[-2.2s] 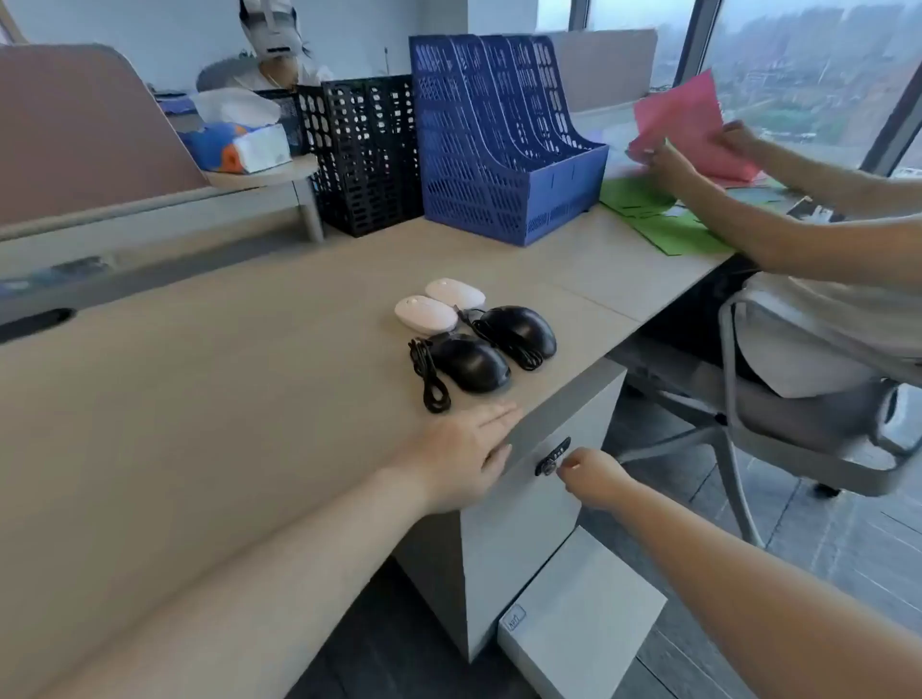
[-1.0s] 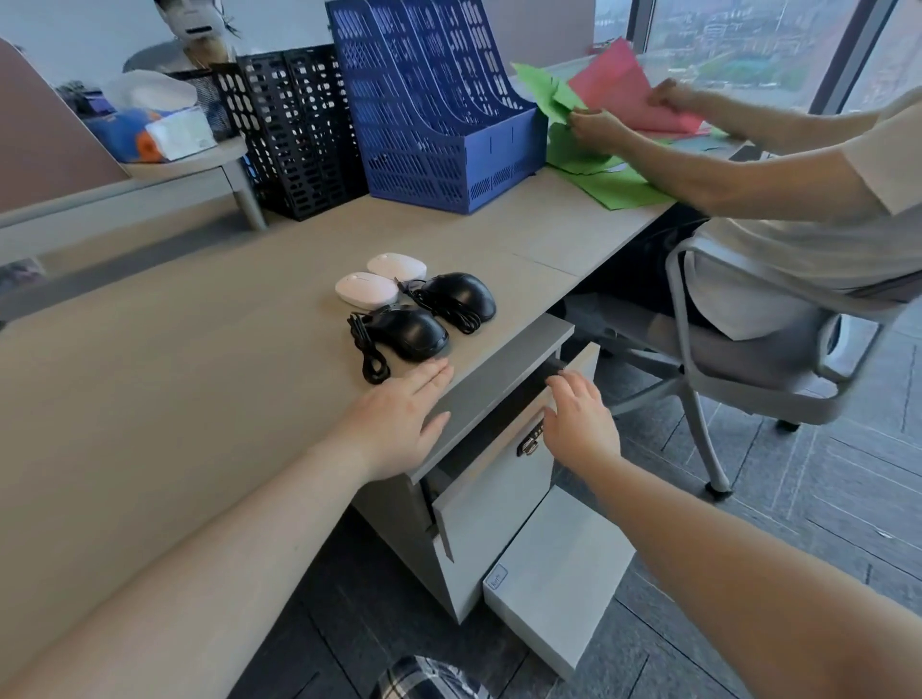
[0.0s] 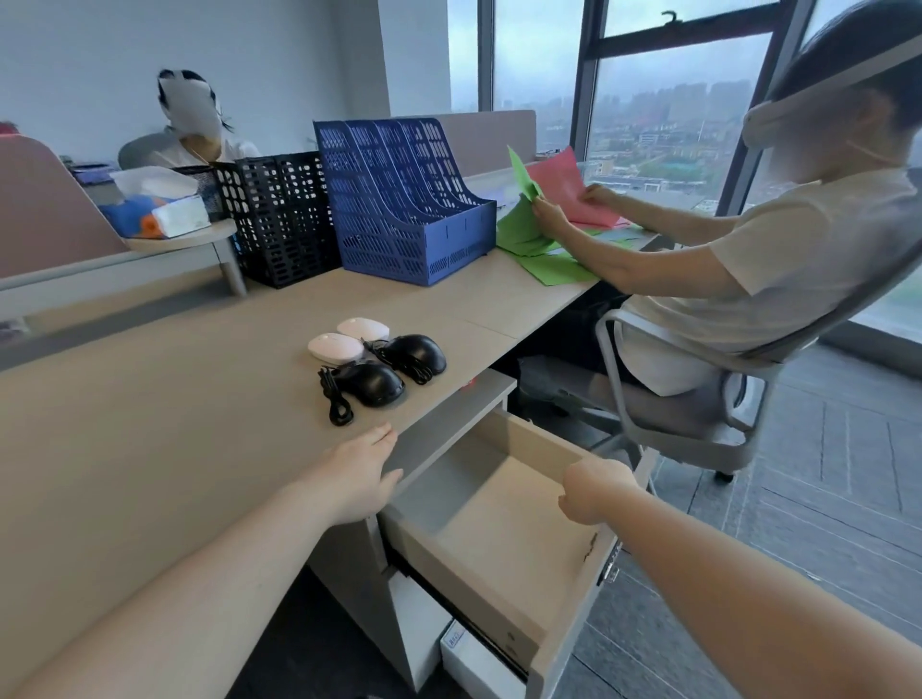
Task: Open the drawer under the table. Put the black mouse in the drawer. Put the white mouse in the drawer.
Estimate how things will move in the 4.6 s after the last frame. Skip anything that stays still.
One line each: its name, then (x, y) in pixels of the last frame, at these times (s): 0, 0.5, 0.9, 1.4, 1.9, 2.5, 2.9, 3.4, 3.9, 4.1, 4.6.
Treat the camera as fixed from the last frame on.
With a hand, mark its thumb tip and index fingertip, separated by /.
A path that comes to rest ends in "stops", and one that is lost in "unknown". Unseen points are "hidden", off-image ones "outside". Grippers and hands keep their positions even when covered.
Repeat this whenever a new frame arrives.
wooden drawer with grey front: (516, 533) (522, 553) stops
black wired mouse: (366, 383) (366, 383) (379, 380) (380, 378) (476, 426) (473, 496) (449, 505) (447, 514) stops
black wired mouse: (413, 356) (413, 356) (403, 351) (417, 365) (513, 409) (500, 469) (476, 483) (480, 484) (488, 487) stops
left hand: (402, 465)/(396, 423) (394, 412)/(375, 377) (406, 396)/(379, 356) (369, 390)/(379, 367) (463, 436)/(475, 409) (483, 510)/(487, 484) (461, 520)/(461, 491) (460, 521)/(460, 493) (450, 432)/(453, 426) (414, 389)/(406, 392) (344, 373)/(307, 353)
right hand: (572, 493)/(584, 507) (471, 397)/(487, 411) (394, 363)/(405, 322) (417, 376)/(410, 350) (507, 425)/(498, 398) (499, 480)/(490, 459) (478, 495)/(472, 471) (483, 494)/(477, 472) (473, 404)/(474, 413) (432, 369)/(430, 368) (378, 356)/(381, 336)

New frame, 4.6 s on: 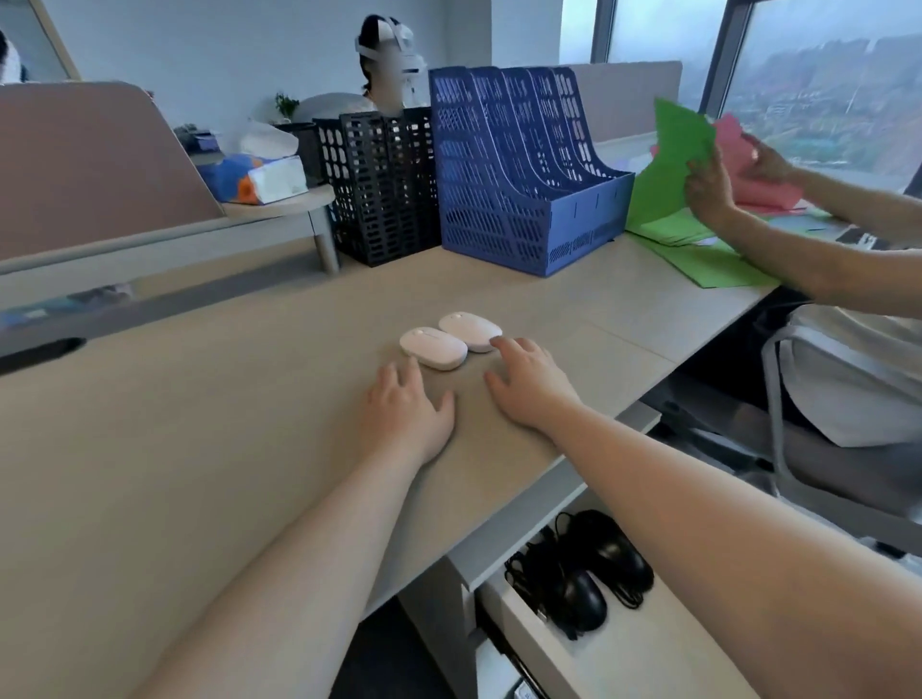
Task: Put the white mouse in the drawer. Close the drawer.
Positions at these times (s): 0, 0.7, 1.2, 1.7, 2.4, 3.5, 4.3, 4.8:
wooden drawer with grey front: (634, 641) (634, 641) (634, 641) (634, 641) (634, 641) (634, 641) (654, 636) (628, 615)
white wireless mouse: (434, 347) (434, 346) (443, 372) (562, 454) (691, 661) (673, 684) outside outside
white wireless mouse: (471, 331) (464, 326) (494, 345) (598, 411) (708, 592) (684, 632) (721, 675) (721, 675)
left hand: (447, 387)/(403, 356) (470, 354)/(413, 314) (478, 391)/(425, 335) (608, 470)/(535, 385) (724, 680)/(646, 590) outside/(634, 609) (618, 508)/(602, 463) (541, 427)/(514, 374)
right hand: (491, 370)/(494, 342) (453, 327)/(475, 299) (491, 357)/(501, 314) (579, 421)/(587, 358) (707, 616)/(686, 536) (663, 636)/(655, 588) (809, 629)/(821, 589) (744, 581)/(756, 553)

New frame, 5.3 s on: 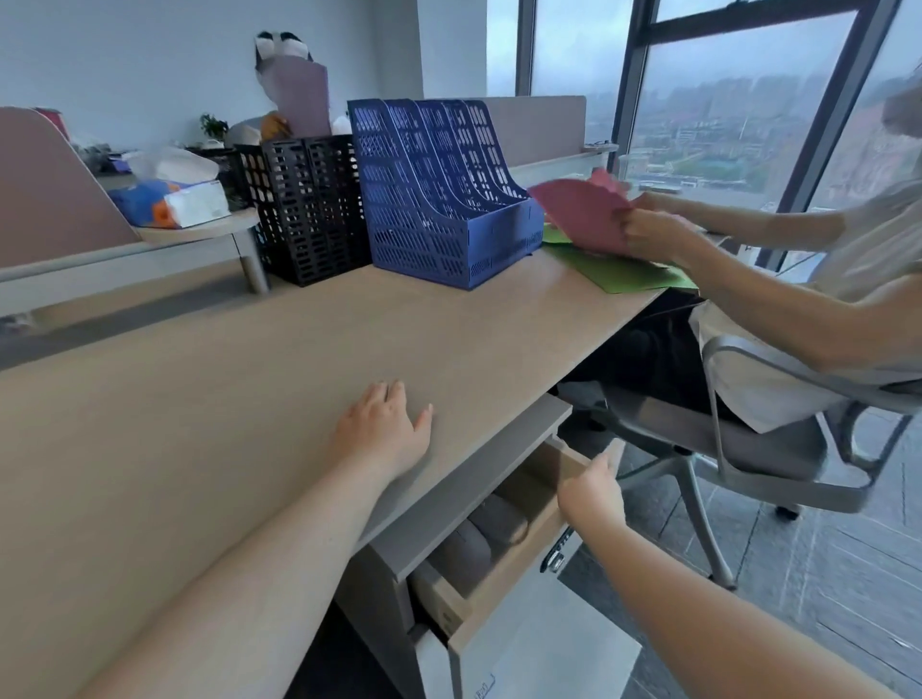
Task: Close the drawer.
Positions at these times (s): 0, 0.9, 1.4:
wooden drawer with grey front: (514, 555) (487, 516) (487, 511)
right hand: (583, 493)/(609, 458) (546, 480)/(543, 447) (537, 469)/(530, 449)

